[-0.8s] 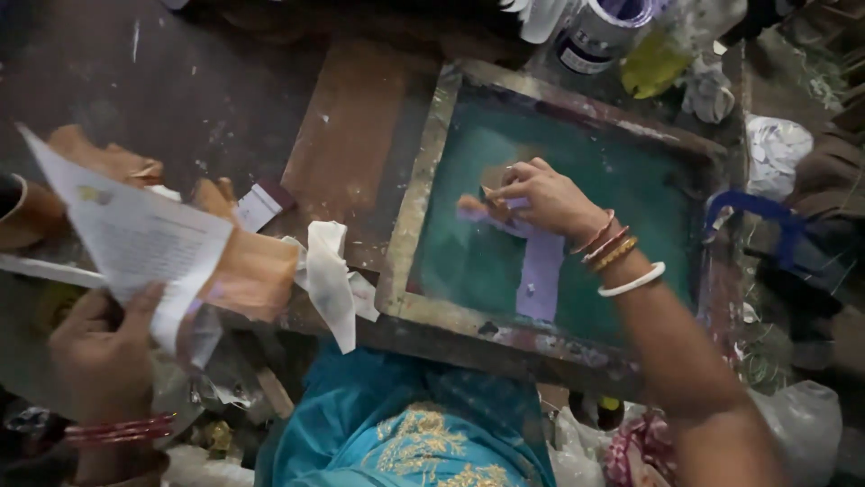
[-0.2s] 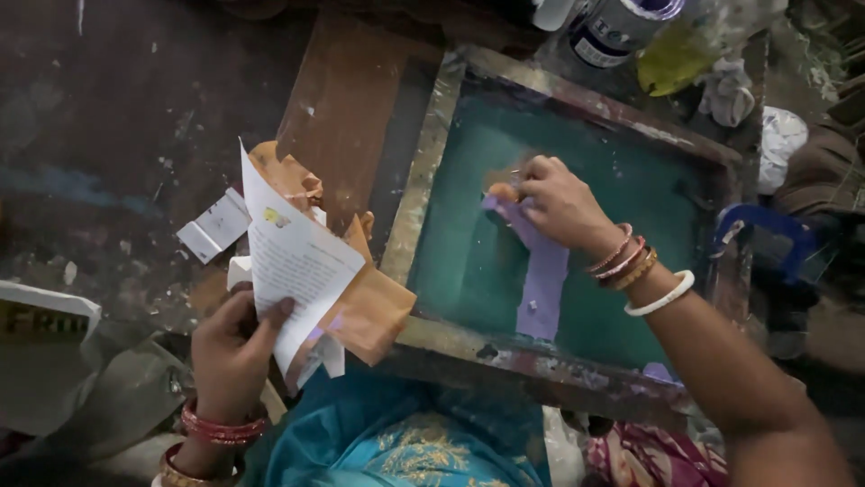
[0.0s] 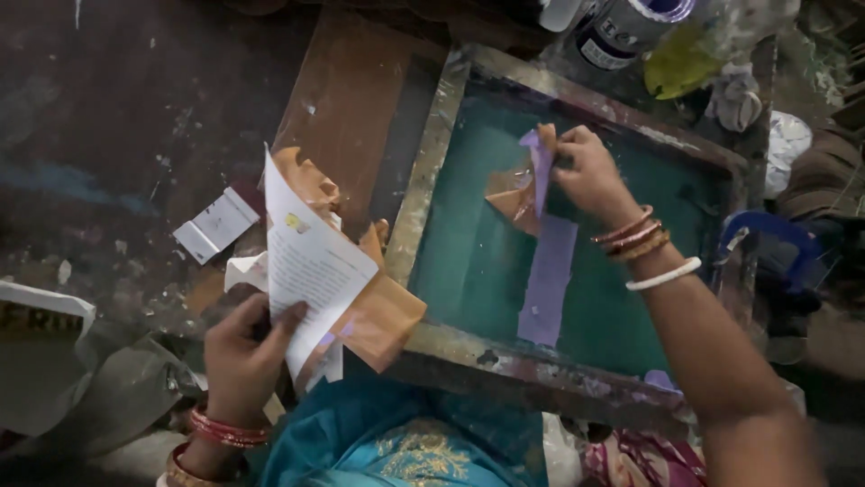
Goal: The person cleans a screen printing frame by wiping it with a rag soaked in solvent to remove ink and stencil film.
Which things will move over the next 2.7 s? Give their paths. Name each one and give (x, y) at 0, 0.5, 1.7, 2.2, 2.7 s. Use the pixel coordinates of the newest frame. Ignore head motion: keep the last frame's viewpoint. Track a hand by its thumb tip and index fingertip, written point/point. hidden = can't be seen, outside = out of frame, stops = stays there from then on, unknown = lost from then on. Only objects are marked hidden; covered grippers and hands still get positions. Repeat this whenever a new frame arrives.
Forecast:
bunch of printed white paper and brown tape: (327, 268) (316, 279) (324, 279) (337, 255) (374, 230)
brown tape strip with purple ink: (524, 183) (521, 193) (574, 122) hidden hidden
left hand: (296, 311)/(295, 308) (287, 327)/(285, 319) (300, 329)/(299, 319) (313, 305)/(312, 282) (360, 279)/(360, 254)
right hand: (546, 174)/(545, 161) (549, 175)/(550, 167) (607, 92)/(616, 90) unknown

